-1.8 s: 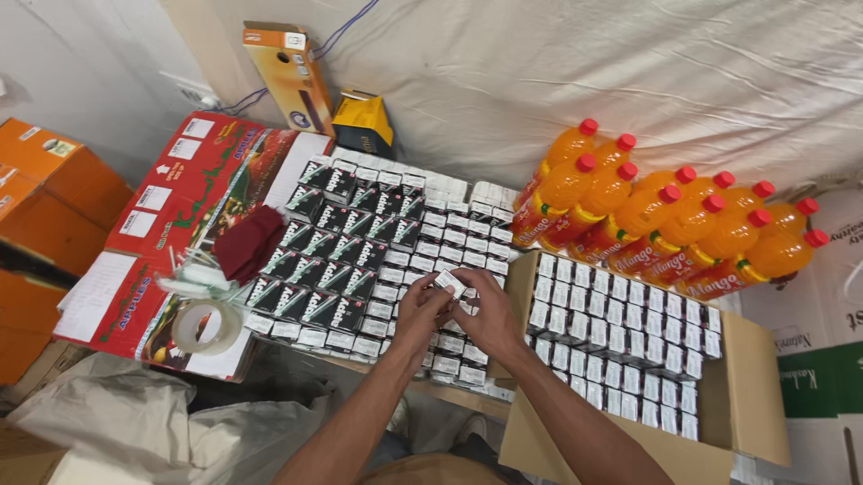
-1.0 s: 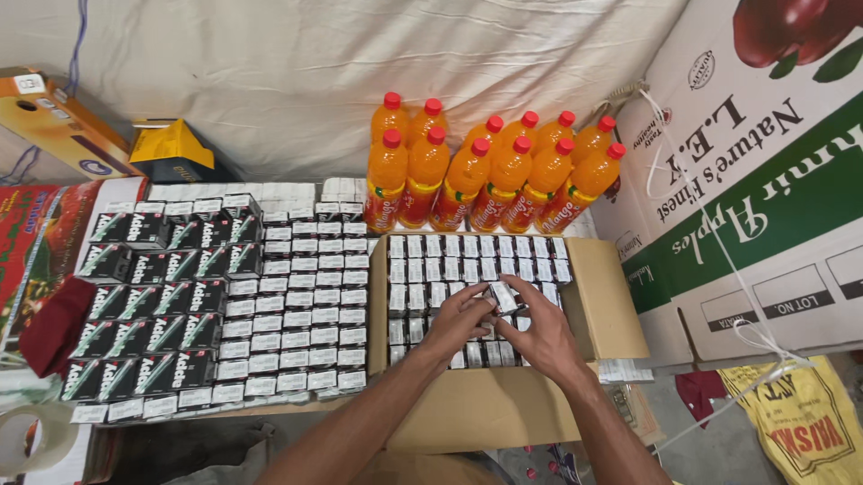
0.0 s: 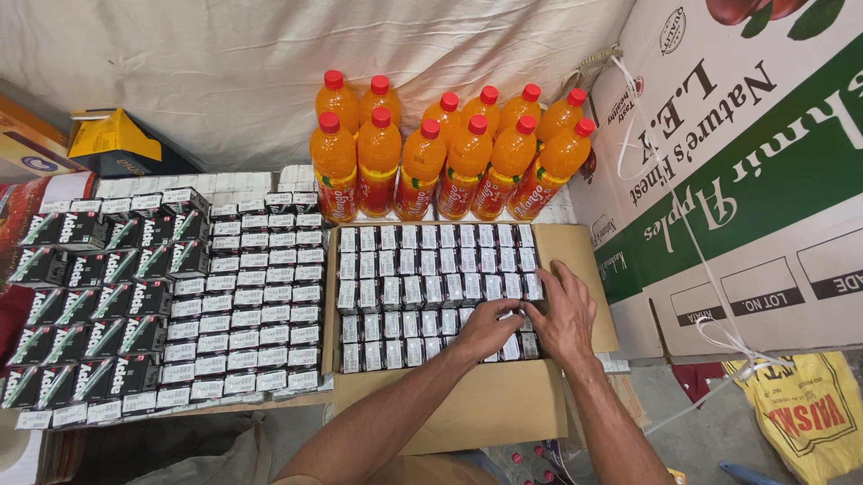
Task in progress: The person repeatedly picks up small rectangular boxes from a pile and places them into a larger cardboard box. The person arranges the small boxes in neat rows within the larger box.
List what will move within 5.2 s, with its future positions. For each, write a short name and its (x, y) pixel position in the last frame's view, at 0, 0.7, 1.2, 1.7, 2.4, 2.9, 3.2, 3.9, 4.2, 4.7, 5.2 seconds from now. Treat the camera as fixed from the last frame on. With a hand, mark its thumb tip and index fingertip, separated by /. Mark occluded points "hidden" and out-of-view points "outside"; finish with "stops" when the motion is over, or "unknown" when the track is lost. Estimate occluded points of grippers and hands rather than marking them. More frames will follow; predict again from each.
small black-and-white Adda box: (189, 257) (189, 257) (189, 257) (189, 257) (189, 257) (205, 260) (209, 269) (295, 293) (335, 301) (345, 322) (345, 319)
left hand: (524, 316)/(522, 297) (508, 317)/(515, 298) (414, 295)/(422, 270) (272, 315)/(268, 286) (192, 301)/(184, 281) (195, 290)/(199, 275) (199, 295)/(211, 281) (281, 323)/(296, 309) (315, 316)/(326, 302) (323, 326)/(337, 310) (327, 323)/(338, 308)
right hand: (526, 305)/(537, 273) (533, 307)/(535, 267) (445, 301)/(440, 252) (303, 304)/(288, 260) (185, 271)/(192, 224) (218, 276)/(214, 241) (213, 283)/(213, 248) (293, 316)/(282, 275) (334, 327)/(321, 284) (349, 343)/(333, 306) (349, 336)/(338, 307)

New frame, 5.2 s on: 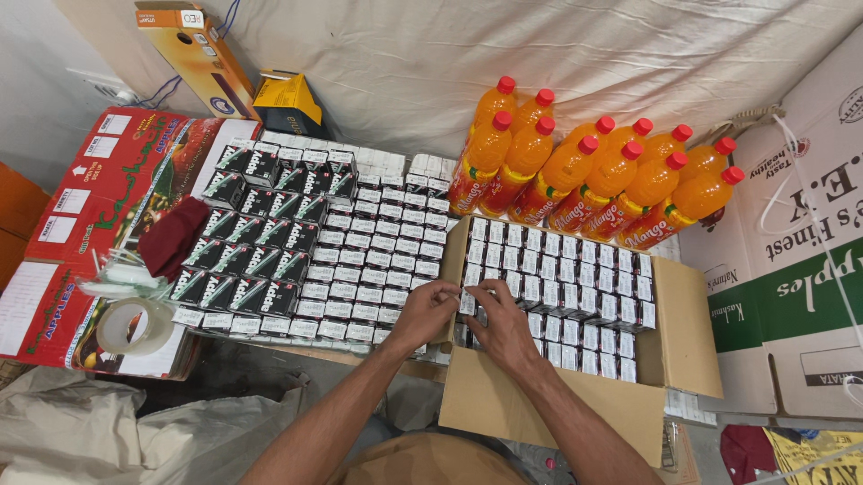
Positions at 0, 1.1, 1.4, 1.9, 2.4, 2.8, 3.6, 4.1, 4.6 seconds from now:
small black-and-white Adda box: (343, 185) (343, 185) (343, 185) (343, 185) (353, 194) (362, 200) (446, 247) (500, 294) (489, 308)
left hand: (453, 302)/(461, 292) (405, 266)/(406, 245) (373, 248)/(362, 222) (365, 230)/(338, 202) (356, 222)/(350, 205) (357, 211)/(360, 211) (445, 248)/(429, 247) (504, 300)/(476, 251) (490, 311)/(470, 259)
right hand: (470, 320)/(467, 291) (435, 265)/(434, 244) (387, 246)/(386, 216) (344, 203)/(364, 168) (355, 207)/(364, 182) (366, 212)/(366, 182) (444, 261)/(453, 228) (506, 319)/(506, 277) (498, 329)/(491, 297)

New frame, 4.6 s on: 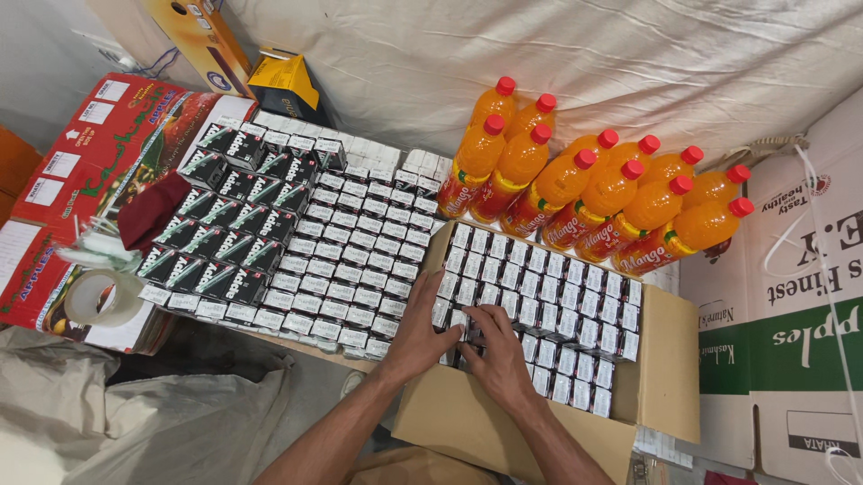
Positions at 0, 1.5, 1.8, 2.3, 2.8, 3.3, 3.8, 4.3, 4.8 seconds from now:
small black-and-white Adda box: (244, 148) (244, 148) (244, 148) (244, 148) (244, 148) (242, 145) (248, 157) (339, 225) (432, 291)
left hand: (458, 327)/(444, 270) (441, 312)/(432, 272) (423, 300)/(414, 260) (359, 240)/(351, 208) (286, 196)/(280, 175) (202, 154)/(219, 157) (240, 172)/(256, 176) (336, 236)/(342, 235) (422, 288)/(431, 291)
right hand: (465, 346)/(462, 312) (474, 337)/(472, 322) (479, 307)/(485, 338) (393, 221)/(403, 264) (306, 189)/(307, 175) (247, 163)/(255, 128) (255, 178)/(247, 126) (336, 253)/(352, 196) (428, 314)/(441, 277)

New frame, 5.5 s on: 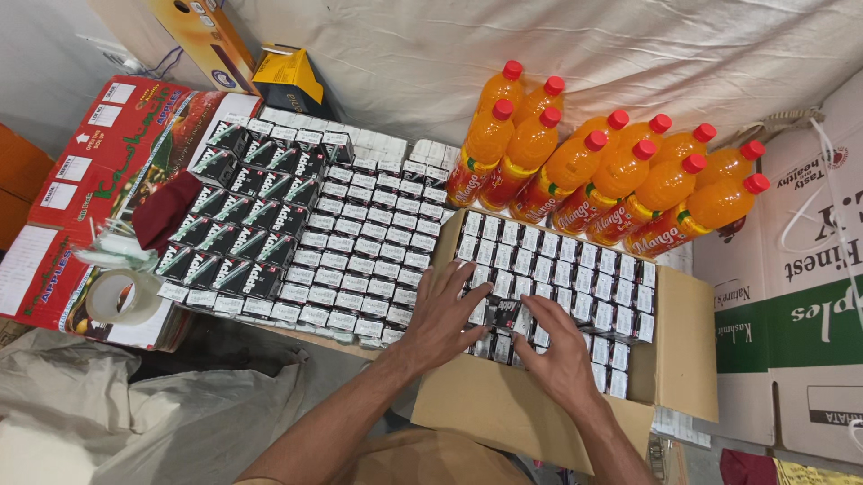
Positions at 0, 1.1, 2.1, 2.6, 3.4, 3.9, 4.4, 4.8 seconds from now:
small black-and-white Adda box: (213, 166) (213, 166) (213, 166) (213, 166) (213, 166) (217, 172) (243, 184) (338, 207)
left hand: (483, 329)/(488, 286) (467, 322)/(483, 278) (461, 324)/(471, 271) (367, 265)/(369, 232) (134, 166)/(168, 170) (150, 168)/(180, 170) (229, 190)/(212, 183) (336, 216)/(324, 199)
right hand: (518, 336)/(523, 295) (497, 333)/(514, 283) (510, 332)/(515, 290) (415, 278)/(408, 250) (219, 170)/(245, 140) (222, 181)/(237, 148) (240, 197)/(244, 171) (334, 227)/(336, 188)

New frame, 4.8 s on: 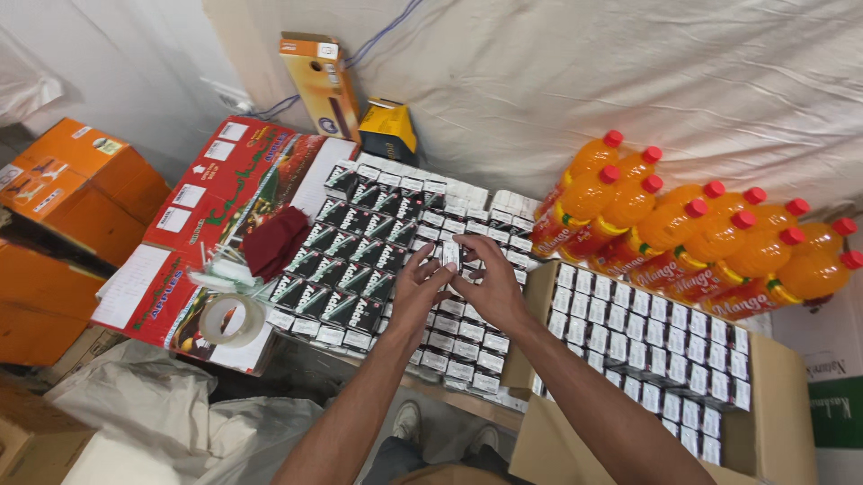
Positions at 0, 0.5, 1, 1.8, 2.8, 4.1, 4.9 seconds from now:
small black-and-white Adda box: (448, 255) (597, 323) (637, 375) (623, 373) (627, 376) (603, 367) hidden
left hand: (453, 265)/(432, 246) (605, 341)/(582, 311) (632, 396)/(624, 356) (601, 387)/(611, 351) (602, 393)/(620, 346) (357, 230)/(335, 204) (346, 196)/(332, 192)
right hand: (451, 274)/(454, 238) (598, 346)/(604, 301) (638, 397)/(635, 355) (617, 394)/(621, 359) (614, 394)/(621, 361) (369, 213)/(377, 186) (355, 207)/(349, 178)

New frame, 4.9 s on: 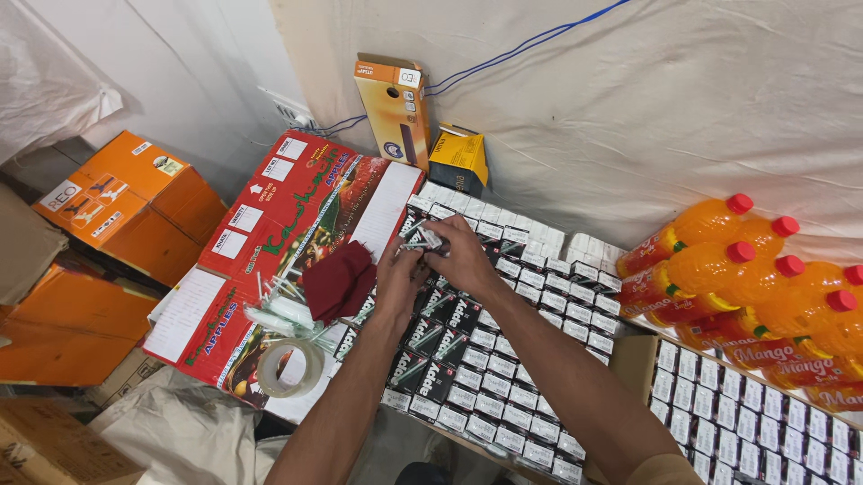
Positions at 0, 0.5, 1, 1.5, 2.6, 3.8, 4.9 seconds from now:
small black-and-white Adda box: (423, 238) (501, 286) (662, 401) outside outside (762, 484) hidden
left hand: (422, 249)/(401, 236) (516, 293)/(478, 269) (671, 413)/(629, 361) outside/(779, 472) outside (679, 462)/(684, 413) (537, 257)/(511, 248)
right hand: (427, 257)/(422, 224) (513, 312)/(508, 263) (676, 443)/(680, 391) outside outside (744, 478)/(748, 446) (522, 257)/(525, 220)

